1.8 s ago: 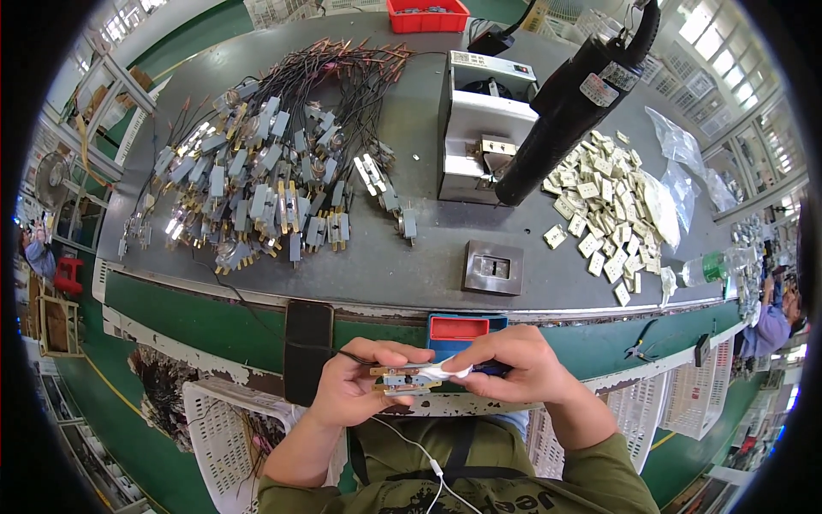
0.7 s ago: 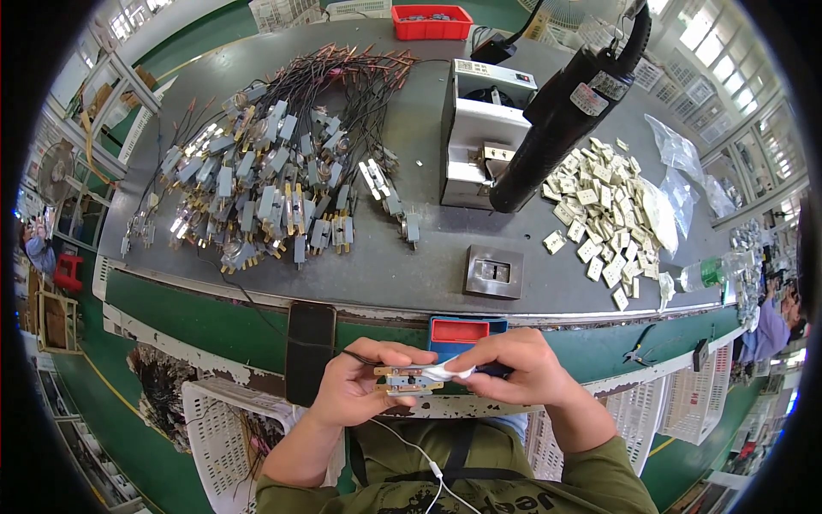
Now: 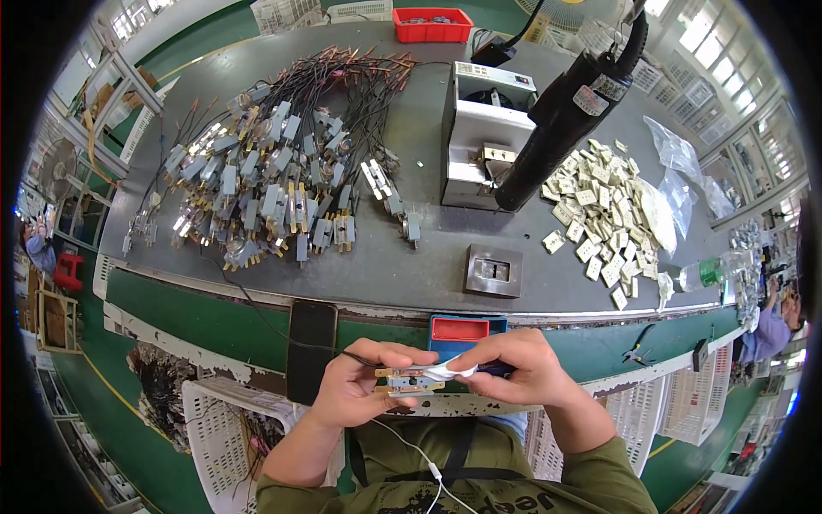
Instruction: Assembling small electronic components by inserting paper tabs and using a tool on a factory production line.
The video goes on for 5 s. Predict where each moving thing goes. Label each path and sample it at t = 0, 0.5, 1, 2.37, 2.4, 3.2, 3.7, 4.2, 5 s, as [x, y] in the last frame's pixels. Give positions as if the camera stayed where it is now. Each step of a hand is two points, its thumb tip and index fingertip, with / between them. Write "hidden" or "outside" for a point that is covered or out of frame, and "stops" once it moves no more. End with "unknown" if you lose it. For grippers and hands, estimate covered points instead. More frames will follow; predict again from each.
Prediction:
grey switch component with brass terminals and black wire: [410, 382] [405, 375] [407, 382] [405, 380] [405, 378] [152, 345] hidden hidden hidden
small white cloth: [450, 373] [450, 382] [447, 384] [444, 386] [444, 385] [531, 336] [520, 322] [459, 346] [446, 338]
small dark-handled screwdriver: [492, 369] [494, 379] [489, 379] [486, 382] [486, 383] [562, 342] [551, 332] [494, 354] hidden
left hand: [416, 409]/[399, 360] [416, 403]/[391, 355] [415, 412]/[394, 364] [413, 410]/[390, 358] [414, 410]/[391, 358] [161, 357]/[145, 350] [230, 422]/[238, 427] [418, 370]/[423, 331] [428, 345]/[449, 332]
right hand: [465, 382]/[457, 370] [472, 387]/[463, 377] [462, 394]/[453, 382] [461, 394]/[451, 384] [462, 393]/[452, 384] [538, 339]/[538, 333] [525, 326]/[524, 319] [468, 363]/[473, 310] [497, 311]/[482, 291]

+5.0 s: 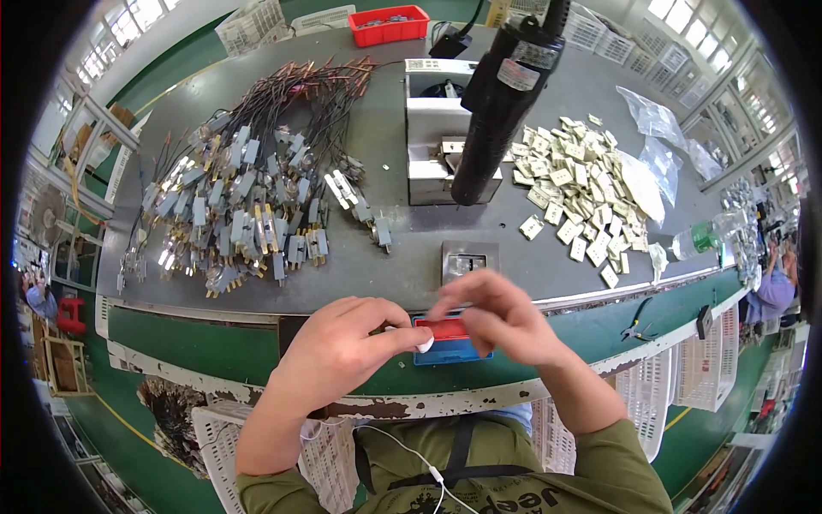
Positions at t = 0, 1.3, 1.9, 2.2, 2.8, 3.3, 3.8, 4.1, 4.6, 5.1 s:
small white cloth: [423, 341] [451, 333] [455, 333] [451, 331] [457, 321] [453, 328] [446, 326] [431, 330] [424, 321] [402, 309]
small dark-handled screwdriver: hidden [485, 324] hidden hidden hidden [494, 324] [493, 321] [481, 312] [495, 306] [494, 295]
left hand: [406, 349]/[424, 335] [430, 348]/[455, 327] [435, 340]/[436, 334] [434, 339]/[433, 333] [441, 339]/[442, 319] [434, 334]/[434, 323] [424, 329]/[418, 319] [417, 325]/[421, 311] [398, 315]/[399, 310] [400, 297]/[387, 292]
right hand: [472, 308]/[455, 289] [457, 340]/[458, 342] [468, 340]/[470, 331] [472, 339]/[466, 328] [474, 335]/[469, 323] [469, 332]/[470, 326] [469, 325]/[468, 316] [449, 327]/[451, 313] [462, 319]/[472, 309] [463, 314]/[470, 292]

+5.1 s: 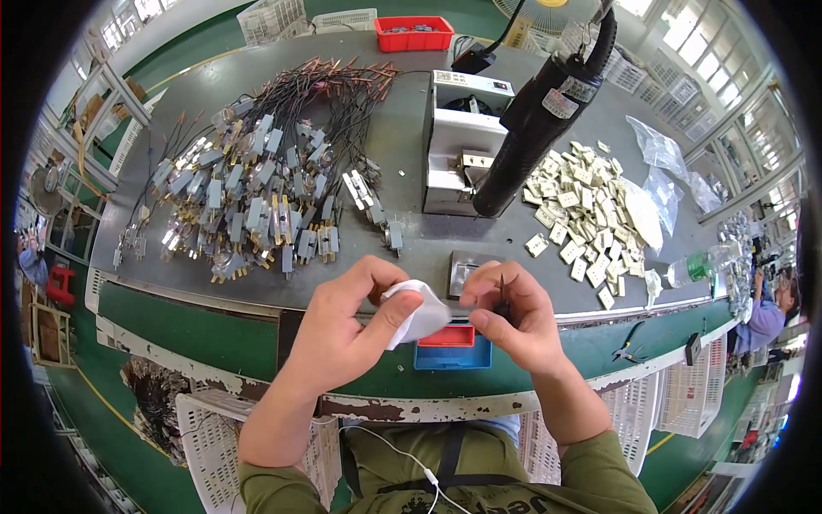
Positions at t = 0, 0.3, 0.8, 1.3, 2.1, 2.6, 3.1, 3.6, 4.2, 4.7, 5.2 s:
small white cloth: [416, 311] [407, 314] [393, 294] [426, 303] [398, 285] [409, 274] [426, 298] [421, 299] [373, 280] [374, 283] [401, 284]
small dark-handled screwdriver: [502, 305] [473, 338] [483, 315] [489, 293] [481, 304] [475, 311] [504, 289] [515, 279] [451, 337] [398, 341] [394, 332]
left hand: [416, 299]/[402, 294] [421, 290]/[405, 284] [403, 269]/[394, 266] [412, 287]/[398, 283] [400, 255]/[393, 262] [392, 255]/[382, 267] [410, 297]/[390, 275] [410, 265]/[391, 265] [389, 264]/[376, 253] [389, 267]/[369, 254] [392, 298]/[379, 281]
right hand: [471, 321]/[480, 300] [417, 365]/[444, 316] [443, 314]/[445, 290] [452, 298]/[455, 289] [390, 356]/[421, 305] [438, 291]/[439, 281] [463, 285]/[463, 280] [478, 271]/[477, 270] [449, 332]/[422, 294] [391, 349]/[361, 329] [387, 340]/[361, 323]

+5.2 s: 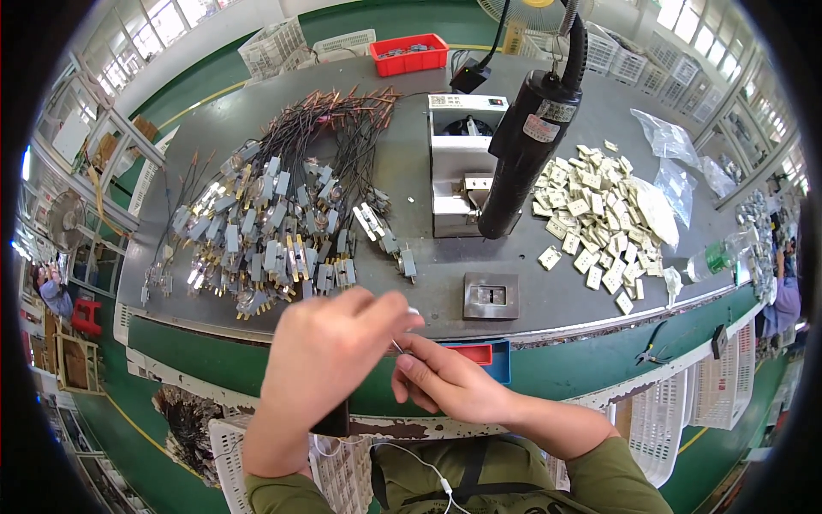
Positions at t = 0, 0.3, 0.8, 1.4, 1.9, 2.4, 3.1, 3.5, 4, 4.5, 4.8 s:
grey switch component with brass terminals and black wire: [369, 222] [369, 222] [369, 222] [369, 222] [369, 222] [369, 222] [349, 302] [239, 443] [282, 449] [335, 414] [345, 408]
small white cloth: [410, 315] [427, 332] [435, 342] [428, 335] [461, 322] [463, 330] [487, 336] [501, 343] [493, 355] [485, 353] [494, 348]
small dark-handled screwdriver: [410, 357] [417, 358] [430, 359] [448, 360] [472, 351] [492, 343] [511, 348] [531, 348] [510, 358] [496, 354] [519, 349]
left hand: [403, 328]/[389, 313] [409, 381]/[398, 338] [407, 339]/[405, 327] [418, 332]/[405, 311] [441, 370]/[442, 341] [422, 298]/[406, 277] [367, 318]/[352, 281] [257, 441]/[247, 406] [285, 479]/[248, 427] [361, 444]/[309, 399] [368, 434]/[329, 398]
right hand: [403, 366]/[378, 350] [418, 362]/[402, 335] [433, 363]/[423, 336] [449, 343]/[430, 322] [462, 321]/[457, 313] [462, 338]/[459, 327] [486, 342]/[485, 333] [508, 349]/[505, 340] [505, 360]/[500, 352] [495, 354]/[492, 348] [508, 354]/[502, 346]

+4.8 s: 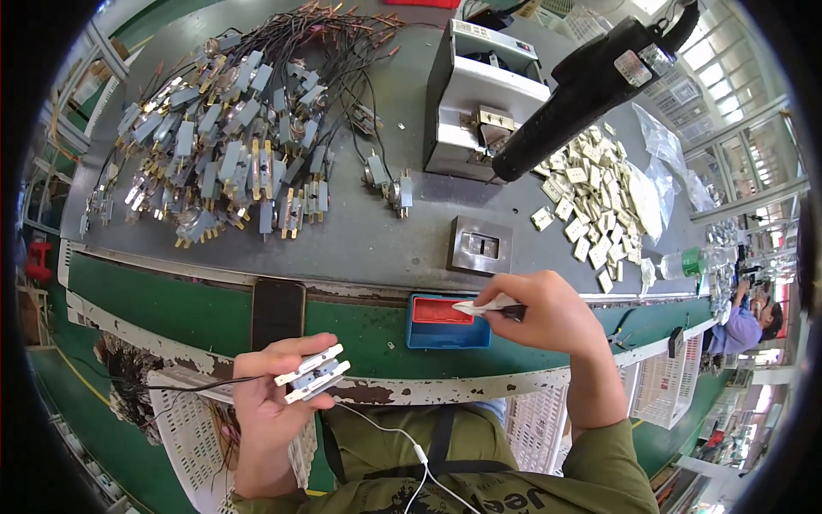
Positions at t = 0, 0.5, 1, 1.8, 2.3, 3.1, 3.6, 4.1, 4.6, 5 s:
grey switch component with brass terminals and black wire: [313, 374] [381, 368] [391, 374] [401, 376] [403, 369] hidden hidden [401, 371] [401, 358] [400, 363]
small white cloth: [483, 306] [455, 356] [442, 351] [448, 356] [446, 353] [444, 347] [448, 349] [448, 350] [450, 361] [447, 365]
small dark-handled screwdriver: [511, 311] [497, 355] [484, 352] [489, 354] [489, 349] [487, 344] [489, 345] [490, 345] [491, 357] [485, 362]
left hand: [338, 405]/[290, 358] [384, 391]/[357, 346] [393, 396]/[373, 353] [401, 399]/[379, 351] [404, 399]/[379, 349] unknown
right hand: [499, 315]/[493, 305] [470, 366]/[461, 352] [456, 360]/[443, 348] [456, 367]/[445, 353] [455, 363]/[445, 349] [454, 360]/[442, 344] [455, 361]/[443, 345] [455, 363]/[443, 347] [463, 371]/[451, 356] [453, 373]/[446, 360]

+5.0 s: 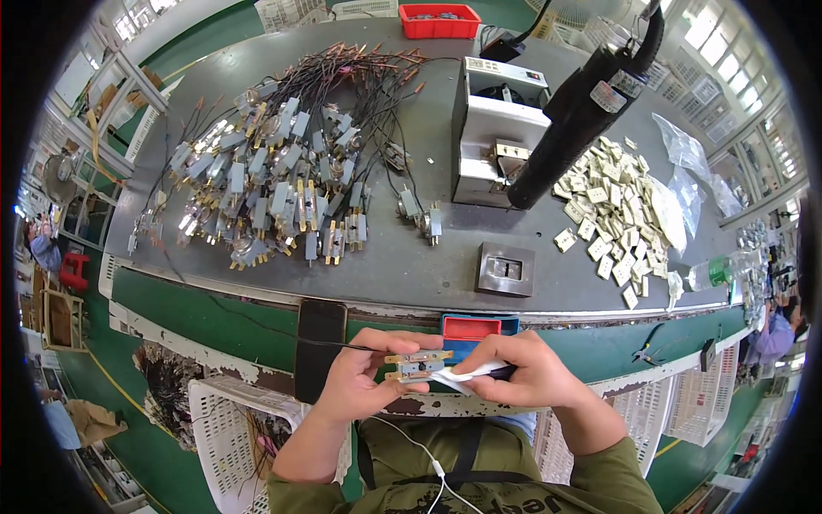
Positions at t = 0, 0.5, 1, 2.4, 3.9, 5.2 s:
small white cloth: [466, 375] [464, 372] [466, 371] [471, 373] [485, 315] [456, 300]
small dark-handled screwdriver: [501, 373] [501, 369] [502, 367] [506, 367] [509, 333] [520, 308]
left hand: [428, 395]/[405, 348] [423, 388]/[404, 349] [426, 391]/[401, 347] [430, 398]/[409, 354] [455, 338]/[469, 301] [442, 273]/[444, 264]
right hand: [472, 382]/[465, 370] [473, 380]/[464, 368] [474, 377]/[465, 365] [476, 382]/[466, 370] [479, 352]/[487, 280] [488, 320]/[489, 275]

